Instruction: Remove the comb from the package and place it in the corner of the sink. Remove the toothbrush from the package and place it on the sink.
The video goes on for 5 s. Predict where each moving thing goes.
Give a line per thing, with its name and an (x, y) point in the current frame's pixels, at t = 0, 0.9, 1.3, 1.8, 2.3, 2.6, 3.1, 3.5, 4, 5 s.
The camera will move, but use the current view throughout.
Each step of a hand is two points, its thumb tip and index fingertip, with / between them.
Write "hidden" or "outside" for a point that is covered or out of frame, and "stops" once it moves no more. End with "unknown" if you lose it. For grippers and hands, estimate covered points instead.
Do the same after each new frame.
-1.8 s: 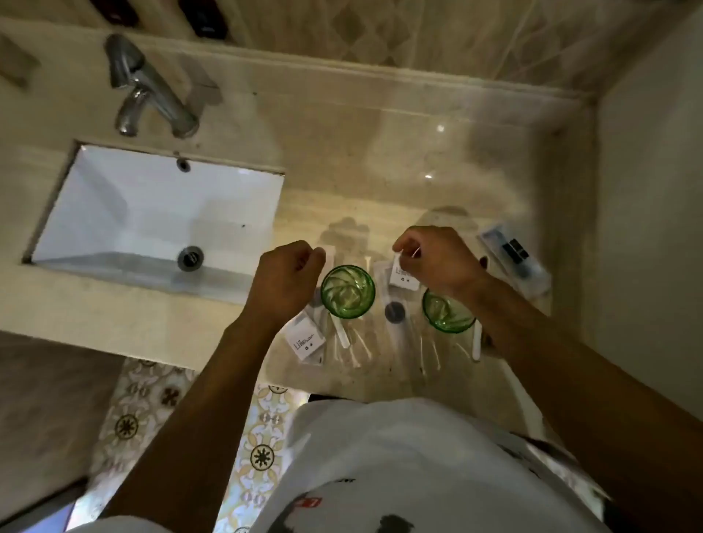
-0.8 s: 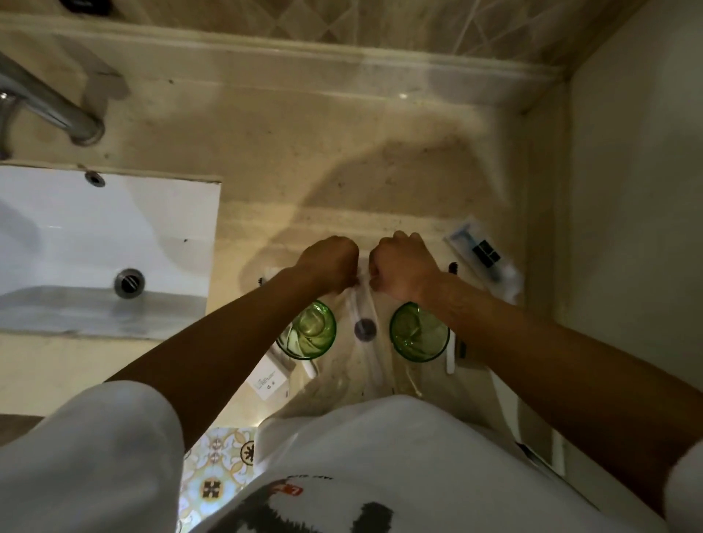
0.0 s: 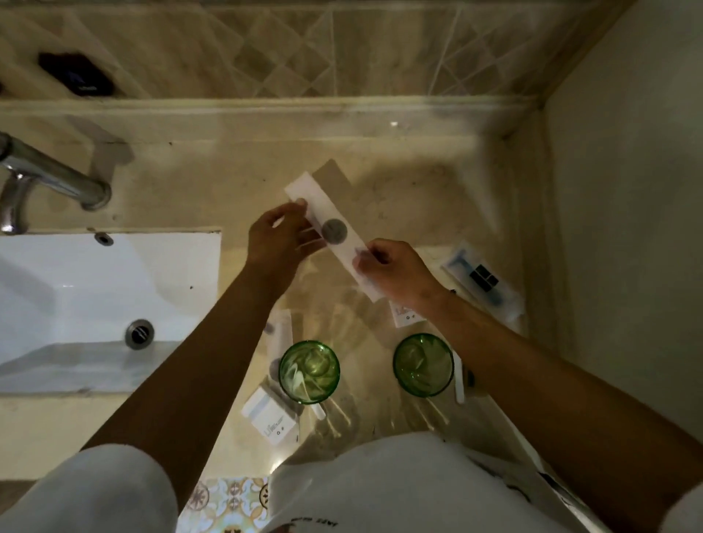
translucent comb packet with round grey logo: (334, 231) (473, 178) (485, 184) (482, 189) (499, 186) stops
small white box with grey stripe: (269, 415) (269, 415) (269, 415) (269, 415) (269, 415) (269, 415) (269, 415) (269, 415) (264, 422) (233, 429)
left hand: (306, 210)/(306, 213) (466, 192)/(468, 192) (475, 188)/(466, 190) (465, 201)/(466, 184) (481, 204)/(487, 178) (482, 205)/(491, 174) (371, 218)/(371, 223) (237, 364)/(248, 368) (265, 443)/(244, 440) (297, 442)/(293, 432)
right hand: (357, 258)/(364, 273) (479, 226)/(482, 222) (495, 233)/(520, 221) (461, 224)/(471, 214) (470, 227)/(488, 212) (471, 225)/(488, 210) (423, 257)/(415, 257) (302, 381)/(296, 385) (306, 462)/(299, 431) (309, 448)/(307, 427)

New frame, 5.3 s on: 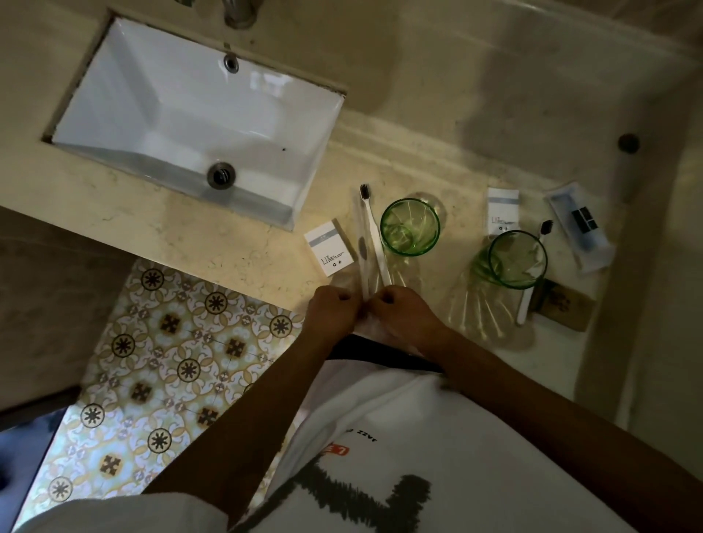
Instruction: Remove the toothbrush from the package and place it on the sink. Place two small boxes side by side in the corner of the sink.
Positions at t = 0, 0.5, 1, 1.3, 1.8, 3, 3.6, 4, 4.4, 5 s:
translucent comb packet with round grey logo: (362, 248) (363, 244) (363, 247) (349, 259) (406, 199) (590, 133) (595, 132) stops
left hand: (356, 301)/(359, 318) (355, 304)/(369, 298) (360, 295)/(369, 294) (366, 269)/(375, 270) (403, 162)/(404, 155) (593, 118)/(589, 109) (584, 146)/(595, 117) (585, 140)/(596, 112) (529, 137)/(524, 138) (482, 190)/(482, 199)
right hand: (369, 302)/(373, 312) (365, 285)/(376, 288) (369, 297)/(382, 301) (390, 309)/(400, 303) (438, 226)/(434, 223) (586, 163)/(604, 164) (570, 169)/(586, 161) (577, 169)/(590, 161) (574, 204)/(574, 196) (520, 211)/(519, 202)

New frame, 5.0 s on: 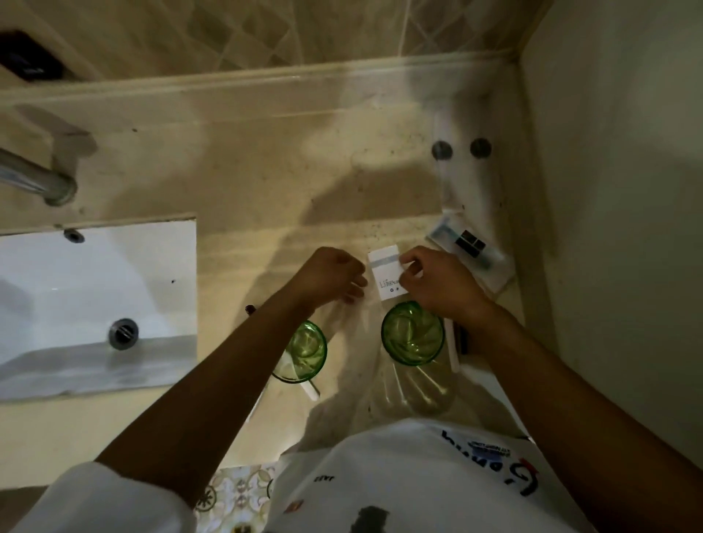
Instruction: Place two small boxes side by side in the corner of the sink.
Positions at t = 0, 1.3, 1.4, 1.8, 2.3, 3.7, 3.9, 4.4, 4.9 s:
small white box with grey stripe: (388, 273) (381, 133) (380, 130) (389, 124) (399, 122) stops
small white box with grey stripe: (236, 395) (236, 395) (236, 395) (236, 395) (236, 395) (236, 395) (236, 395) (229, 402) (193, 390)
left hand: (358, 268)/(363, 274) (375, 154)/(368, 121) (374, 152)/(367, 119) (382, 149)/(375, 116) (394, 146)/(383, 105) (368, 269)/(373, 275) (287, 273)/(294, 276) (204, 438)/(202, 425) (192, 434)/(175, 414)
right hand: (402, 273)/(400, 258) (391, 140)/(393, 117) (390, 137)/(392, 113) (397, 136)/(398, 111) (409, 134)/(413, 101) (473, 321)/(465, 295) (430, 271)/(418, 258) (212, 442)/(205, 404) (213, 439)/(176, 384)

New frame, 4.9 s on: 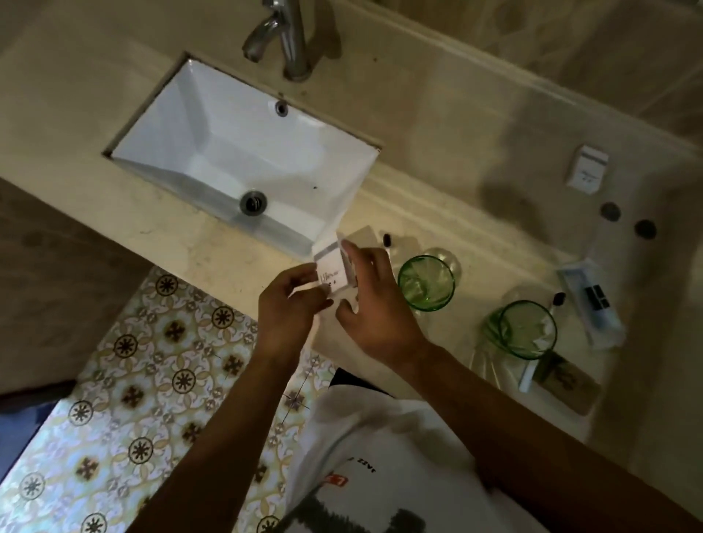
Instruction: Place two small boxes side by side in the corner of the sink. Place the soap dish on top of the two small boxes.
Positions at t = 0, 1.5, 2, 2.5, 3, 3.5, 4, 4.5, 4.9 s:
small white box with grey stripe: (332, 264) (548, 184) (560, 159) (562, 156) (566, 160) stops
brown soap box with green end: (568, 382) (568, 382) (568, 382) (568, 382) (568, 382) (568, 382) (564, 385) (590, 355) (596, 240)
left hand: (324, 291)/(318, 270) (536, 205)/(543, 176) (542, 179)/(558, 156) (545, 178)/(558, 149) (554, 199)/(562, 186) (575, 329)/(576, 326) (552, 372)/(576, 372) (575, 327)/(608, 330) (577, 222)/(594, 206)
right hand: (343, 303)/(344, 246) (583, 198)/(593, 174) (579, 188)/(588, 167) (572, 189)/(599, 157) (608, 229)/(614, 216) (576, 389)/(592, 368) (548, 413)/(590, 392) (581, 371)/(614, 364) (606, 250)/(632, 251)

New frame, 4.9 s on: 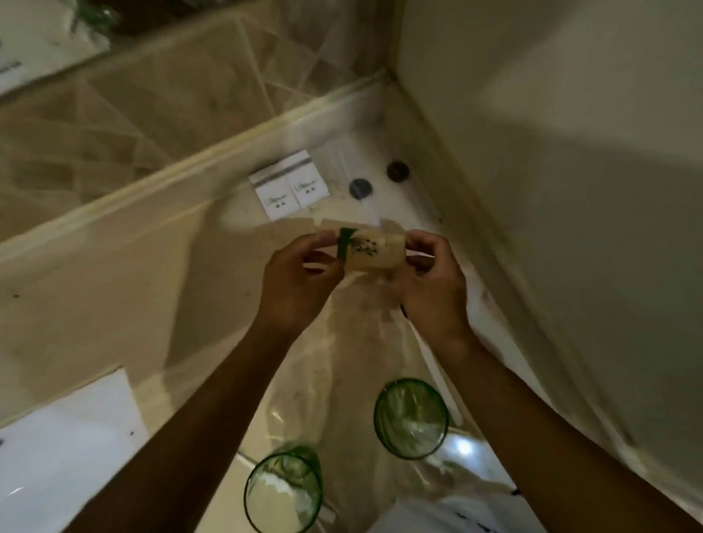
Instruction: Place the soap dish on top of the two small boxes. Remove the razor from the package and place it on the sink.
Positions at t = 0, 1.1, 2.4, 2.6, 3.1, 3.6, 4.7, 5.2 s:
brown soap box with green end: (371, 248) (283, 176) stops
blue razor in translucent packet: (417, 283) (417, 283) (417, 283) (427, 278) (425, 278) (419, 282) (242, 359) (221, 316)
left hand: (338, 260)/(335, 231) (266, 197)/(249, 177) (361, 306)/(366, 298) (380, 283)/(380, 265) (428, 279)/(431, 251) (430, 291)/(422, 270) (206, 407)/(210, 385) (155, 361)/(159, 350)
right hand: (385, 256)/(403, 231) (303, 175)/(302, 161) (443, 315)/(436, 298) (456, 316)/(452, 295) (462, 331)/(456, 320) (456, 319)/(443, 324) (210, 360)/(213, 366) (234, 301)/(234, 294)

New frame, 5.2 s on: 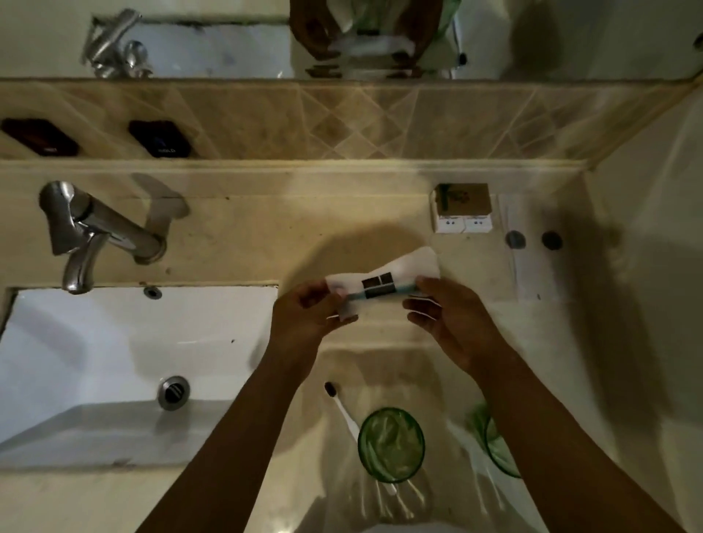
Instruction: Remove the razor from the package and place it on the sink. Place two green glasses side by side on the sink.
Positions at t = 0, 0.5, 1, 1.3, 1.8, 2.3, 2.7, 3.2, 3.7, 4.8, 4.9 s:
blue razor in translucent packet: (381, 284) (386, 271) (398, 244) (398, 244) (399, 241) (401, 225) (401, 224) (403, 231) stops
green drinking glass: (391, 444) (391, 444) (391, 444) (391, 444) (391, 444) (391, 444) (391, 444) (391, 444) (391, 444) (378, 385) (373, 364)
left hand: (342, 291)/(342, 286) (383, 235)/(377, 231) (382, 239)/(378, 221) (390, 265)/(387, 244) (395, 274)/(390, 228) (397, 252)/(394, 217) (399, 250)/(391, 211) (353, 322)/(357, 314) (328, 402)/(325, 414) (339, 418)/(348, 400) (339, 405)/(348, 388)
right hand: (420, 277)/(418, 272) (387, 269)/(390, 258) (407, 242)/(417, 228) (404, 254)/(403, 239) (407, 257)/(408, 240) (408, 238)/(408, 222) (408, 238)/(407, 224) (411, 323)/(403, 320) (437, 378)/(428, 370) (410, 411)/(409, 381) (409, 401)/(405, 373)

